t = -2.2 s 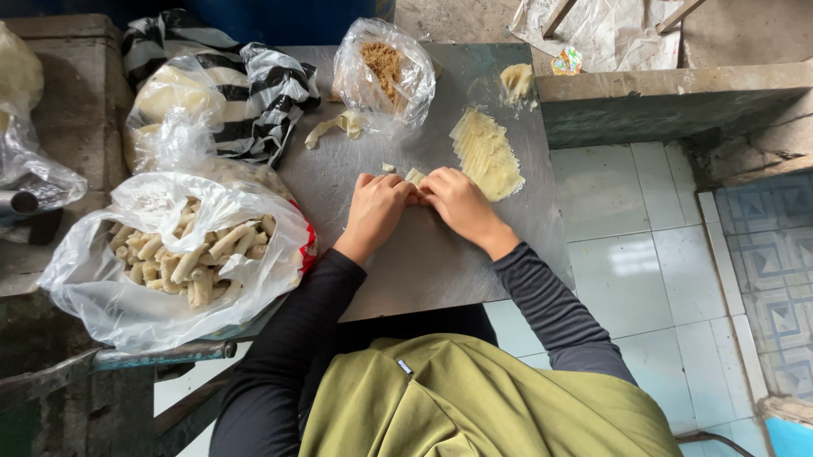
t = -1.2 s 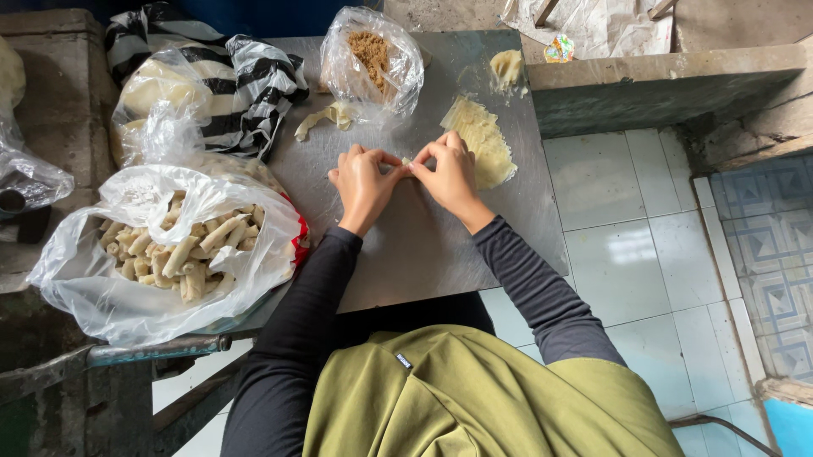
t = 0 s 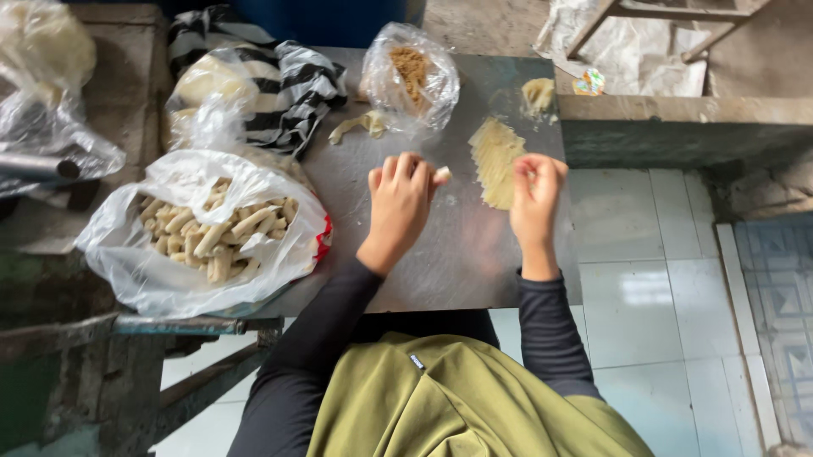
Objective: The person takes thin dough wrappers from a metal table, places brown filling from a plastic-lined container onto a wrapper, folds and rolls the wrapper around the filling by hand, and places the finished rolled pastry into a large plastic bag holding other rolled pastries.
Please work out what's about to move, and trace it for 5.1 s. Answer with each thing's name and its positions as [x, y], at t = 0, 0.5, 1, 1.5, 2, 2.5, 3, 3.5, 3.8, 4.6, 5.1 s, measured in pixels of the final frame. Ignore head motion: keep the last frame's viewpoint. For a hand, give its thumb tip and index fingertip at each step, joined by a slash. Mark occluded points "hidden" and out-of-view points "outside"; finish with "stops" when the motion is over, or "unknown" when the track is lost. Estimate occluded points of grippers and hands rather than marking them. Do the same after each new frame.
small rolled pastry: [436, 176] [207, 222] hidden hidden hidden hidden hidden hidden hidden hidden hidden
thin dough wrapper: hidden hidden [502, 202] [513, 191] [560, 190] [553, 193] [551, 190] [458, 192] [453, 202] stops
thin dough wrapper: hidden hidden hidden hidden hidden [493, 165] [448, 187] [411, 217] stops
left hand: [441, 177]/[428, 173] [245, 209]/[217, 225] [476, 216]/[483, 199] [496, 201]/[487, 190] [493, 200]/[494, 170] [498, 167]/[494, 160] [437, 193]/[434, 179] [394, 214]/[382, 195] [398, 211]/[390, 212] stops
right hand: [517, 166]/[520, 167] [533, 192]/[531, 196] [488, 211]/[495, 199] [518, 186]/[516, 188] [566, 184]/[570, 179] [557, 188]/[553, 182] [551, 186]/[550, 179] [441, 220]/[439, 209] [447, 152]/[459, 129] [458, 76]/[451, 79] [462, 77]/[453, 79]

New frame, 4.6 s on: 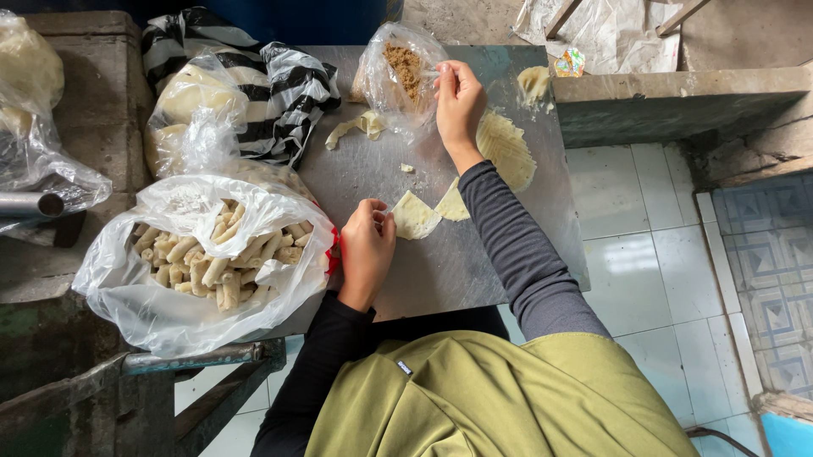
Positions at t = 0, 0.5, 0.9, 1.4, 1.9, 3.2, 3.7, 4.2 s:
small clear plastic spoon: [429, 74] [430, 75] [445, 82] [429, 201] [415, 225] hidden hidden hidden
left hand: [390, 214]/[381, 206] [391, 215]/[381, 210] [387, 225]/[381, 220] [384, 225]/[378, 218] [381, 224]/[375, 215] [397, 228]/[396, 219] [399, 229]/[399, 222] [397, 228]/[397, 225]
right hand: [445, 65]/[437, 68] [448, 66]/[439, 68] [469, 70]/[458, 70] [465, 190]/[454, 192] [447, 231]/[435, 230] [430, 224]/[438, 219] [419, 224]/[424, 217] [412, 235]/[408, 220]

